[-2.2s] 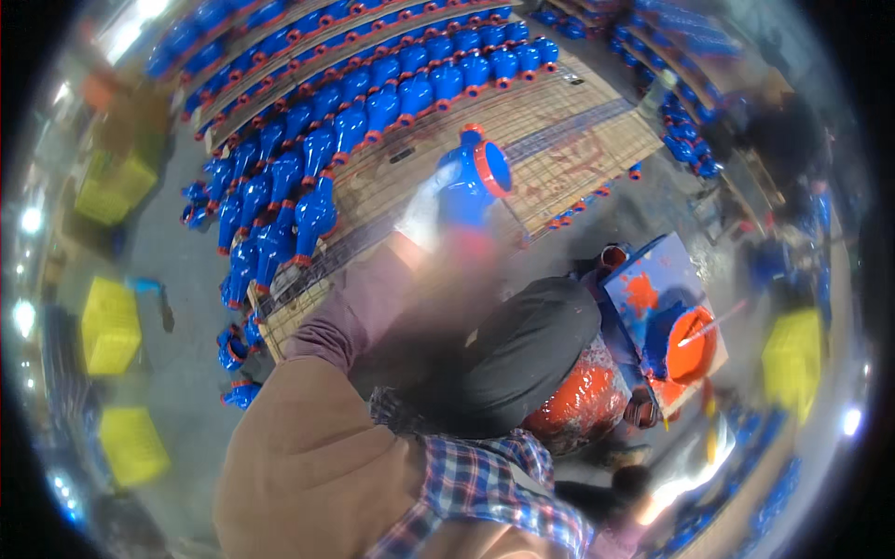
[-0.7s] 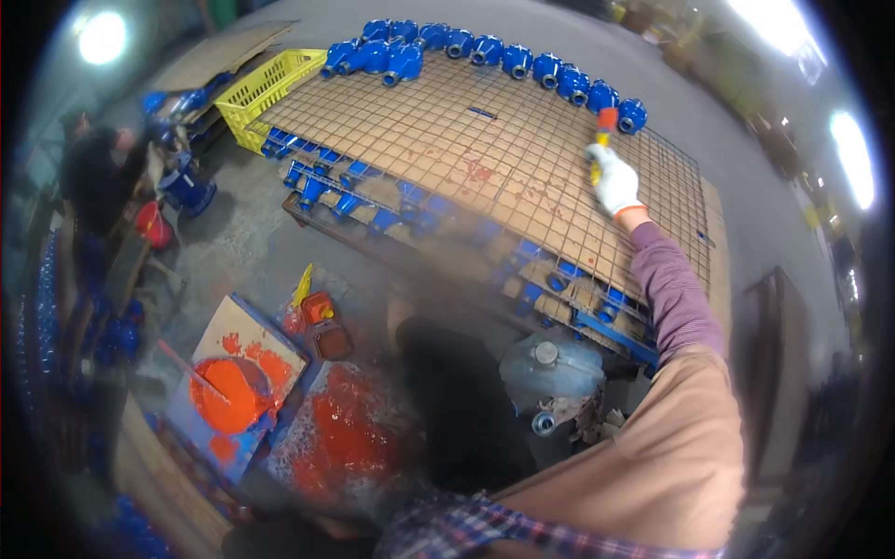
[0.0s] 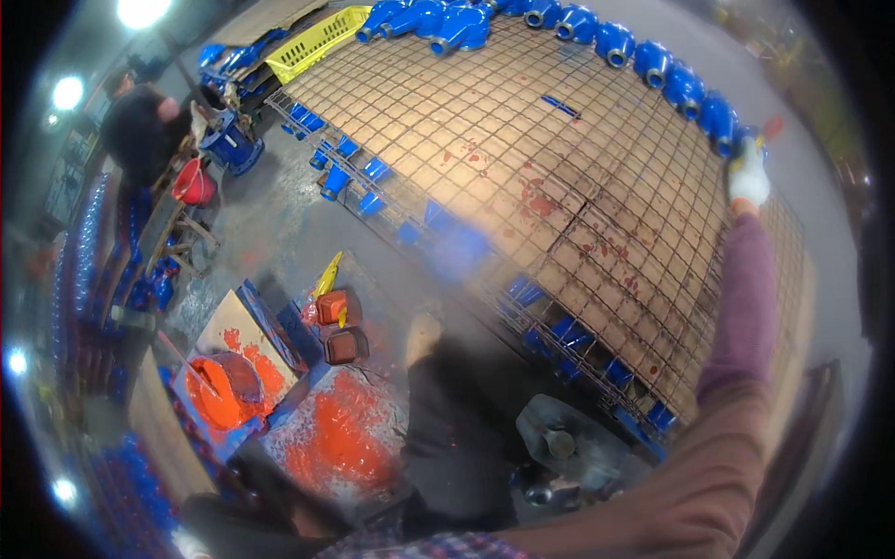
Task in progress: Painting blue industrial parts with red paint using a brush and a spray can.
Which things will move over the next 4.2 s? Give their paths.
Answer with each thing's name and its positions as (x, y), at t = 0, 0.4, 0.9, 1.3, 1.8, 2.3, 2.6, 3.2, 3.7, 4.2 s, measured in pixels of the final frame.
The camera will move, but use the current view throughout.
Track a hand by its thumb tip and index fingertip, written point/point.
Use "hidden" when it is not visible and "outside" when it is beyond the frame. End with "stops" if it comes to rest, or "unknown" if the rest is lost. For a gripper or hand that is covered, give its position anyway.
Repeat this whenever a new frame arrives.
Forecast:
yellow-handled paintbrush: (761, 141) (765, 227) (742, 265) (790, 338) (282, 486) (274, 414) (249, 389) (232, 378) (269, 383) (235, 453)
blue valve body: (748, 144) (741, 216) (718, 272) (592, 412) (189, 537) (192, 513) (208, 512) (207, 514) (185, 541) (223, 536)
left hand: (174, 535)/(170, 536) (161, 505)/(165, 507) (204, 519)/(201, 510) (175, 514)/(161, 500) (210, 497)/(217, 463) (182, 492)/(200, 467) (202, 498)/(222, 469) (209, 501)/(224, 482) (255, 524)/(203, 505) (275, 543)/(278, 552)
right hand: (737, 158)/(743, 140) (728, 245)/(739, 235) (704, 293)/(713, 276) (691, 351)/(734, 342) (281, 498)/(285, 484) (271, 399)/(271, 401) (242, 393)/(245, 381) (228, 394)/(239, 379) (262, 380)/(272, 383) (219, 454)/(238, 441)

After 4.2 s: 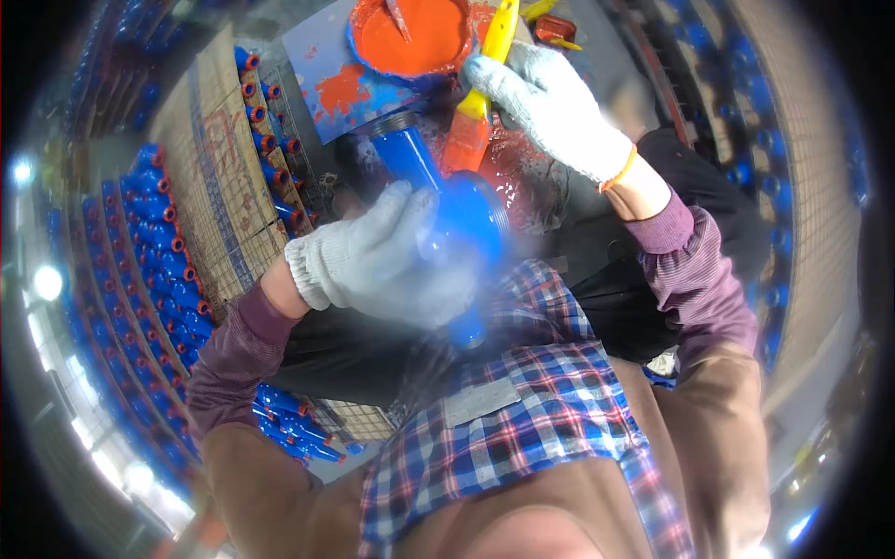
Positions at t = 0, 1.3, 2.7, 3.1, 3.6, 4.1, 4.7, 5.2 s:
yellow-handled paintbrush: (481, 89) (591, 89) (544, 136) (531, 65) (545, 118) (557, 120) (592, 60) (495, 80)
blue valve body: (445, 224) (409, 176) (426, 226) (433, 230) (401, 238) (396, 203) (444, 191) (475, 204)
left hand: (431, 267)/(468, 280) (350, 151)/(388, 128) (388, 224)/(410, 206) (349, 213)/(400, 192) (399, 217)/(450, 190) (379, 213)/(423, 176) (392, 147)/(426, 132) (454, 240)/(453, 167)
right hand: (473, 74)/(476, 80) (592, 101)/(589, 58) (555, 149)/(552, 124) (517, 95)/(507, 66) (551, 135)/(550, 105) (566, 138)/(566, 107) (604, 52)/(598, 38) (483, 77)/(501, 79)

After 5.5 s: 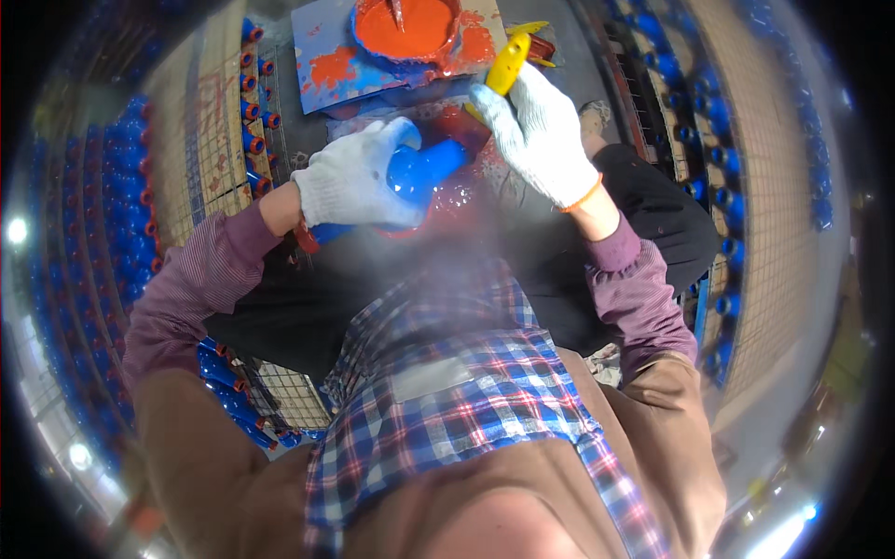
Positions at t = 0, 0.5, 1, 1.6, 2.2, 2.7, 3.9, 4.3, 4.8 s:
yellow-handled paintbrush: (498, 81) (530, 118) (530, 112) (586, 139) (576, 93) (578, 151) (462, 30) (420, 33) (346, 106)
blue valve body: (408, 175) (395, 195) (389, 173) (387, 132) (403, 146) (426, 146) (178, 66) (178, 101) (254, 58)
left hand: (412, 208)/(411, 145) (367, 171)/(412, 171) (362, 151)/(432, 137) (409, 183)/(377, 83) (421, 196)/(375, 94) (452, 197)/(414, 105) (132, 103)/(177, 40) (137, 142)/(175, 77) (239, 52)/(252, 45)
right hand: (478, 97)/(492, 85) (536, 130)/(535, 114) (540, 128)/(540, 104) (598, 149)/(603, 128) (576, 95)/(584, 71) (538, 149)/(555, 123) (461, 29)/(432, 3) (429, 43)/(393, 20) (388, 150)/(333, 126)

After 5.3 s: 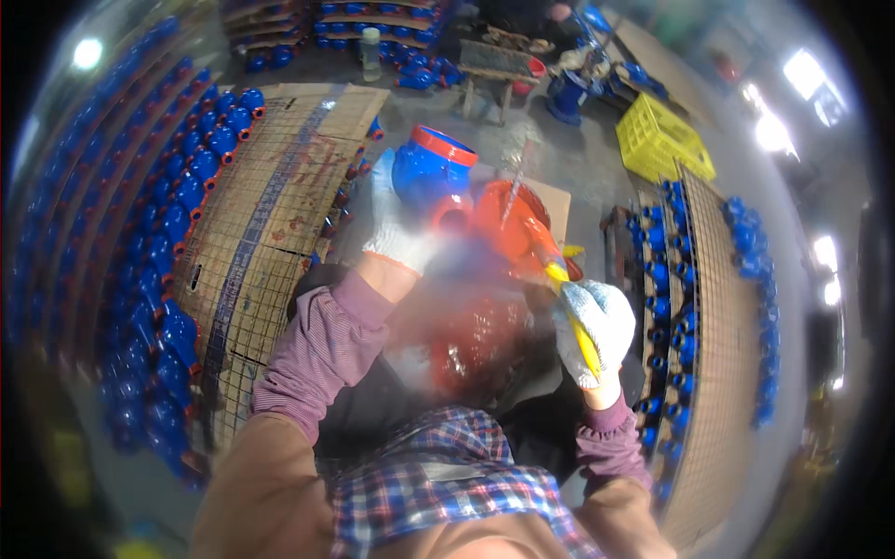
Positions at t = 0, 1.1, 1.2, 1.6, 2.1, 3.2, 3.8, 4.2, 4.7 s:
yellow-handled paintbrush: (562, 284) (537, 243) (540, 242) (541, 243) (555, 252) (555, 261) (548, 284) (568, 284) (569, 286)
blue valve body: (432, 173) (226, 285) (221, 297) (229, 283) (218, 285) (188, 303) (174, 305) stops
left hand: (395, 152)/(442, 159) (199, 268)/(226, 254) (188, 283)/(216, 262) (186, 296)/(217, 262) (228, 275)/(208, 271) (190, 279)/(164, 270) unknown
right hand: (558, 313)/(562, 293) (543, 250)/(538, 231) (544, 248)/(538, 229) (542, 246)/(538, 229) (555, 257)/(551, 238) (551, 258)/(546, 238) (546, 284)/(542, 255) (563, 286)/(563, 258) (564, 293)/(563, 267)

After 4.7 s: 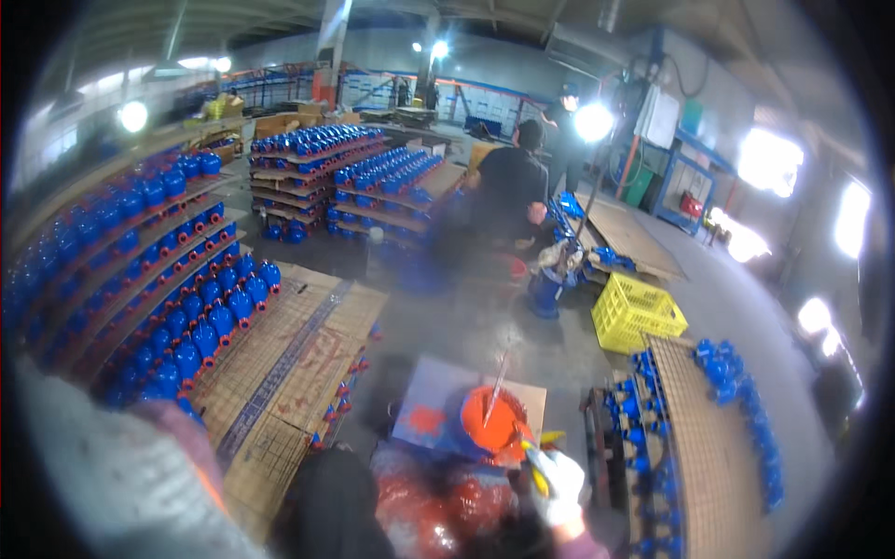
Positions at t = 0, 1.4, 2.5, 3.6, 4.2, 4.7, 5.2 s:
yellow-handled paintbrush: (534, 464) (533, 475) (534, 415) (613, 411) (607, 421) (594, 417) (591, 417)
right hand: (531, 470)/(527, 451) (534, 473)/(523, 457) (536, 436)/(533, 428) (603, 448)/(600, 429) (738, 485)/(746, 469) unknown

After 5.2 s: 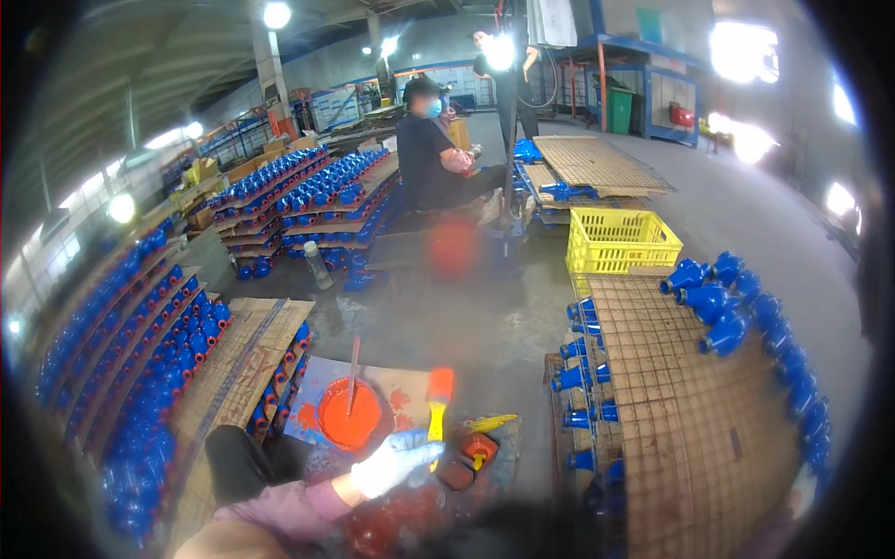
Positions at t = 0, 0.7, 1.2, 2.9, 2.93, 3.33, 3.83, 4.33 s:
yellow-handled paintbrush: (438, 414) (399, 404) (389, 393) (343, 376) (343, 375) (336, 364) (332, 374) (321, 375)
blue valve body: (803, 476) (780, 509) outside (733, 553) (733, 553) (733, 553) hidden hidden
blue valve body: (814, 423) (814, 423) (814, 423) (731, 513) (729, 513) hidden hidden hidden
blue valve body: (803, 395) (803, 395) (803, 395) (690, 495) (690, 498) hidden hidden hidden
blue valve body: (726, 335) (726, 335) (726, 335) (726, 335) (726, 335) (732, 324) (740, 328) (747, 322)
left hand: (439, 450)/(438, 458) (394, 445)/(392, 450) (384, 423)/(382, 434) (335, 403)/(333, 417) (335, 404)/(334, 416) (326, 391)/(330, 398) (330, 405)/(330, 411) (318, 412)/(321, 413)

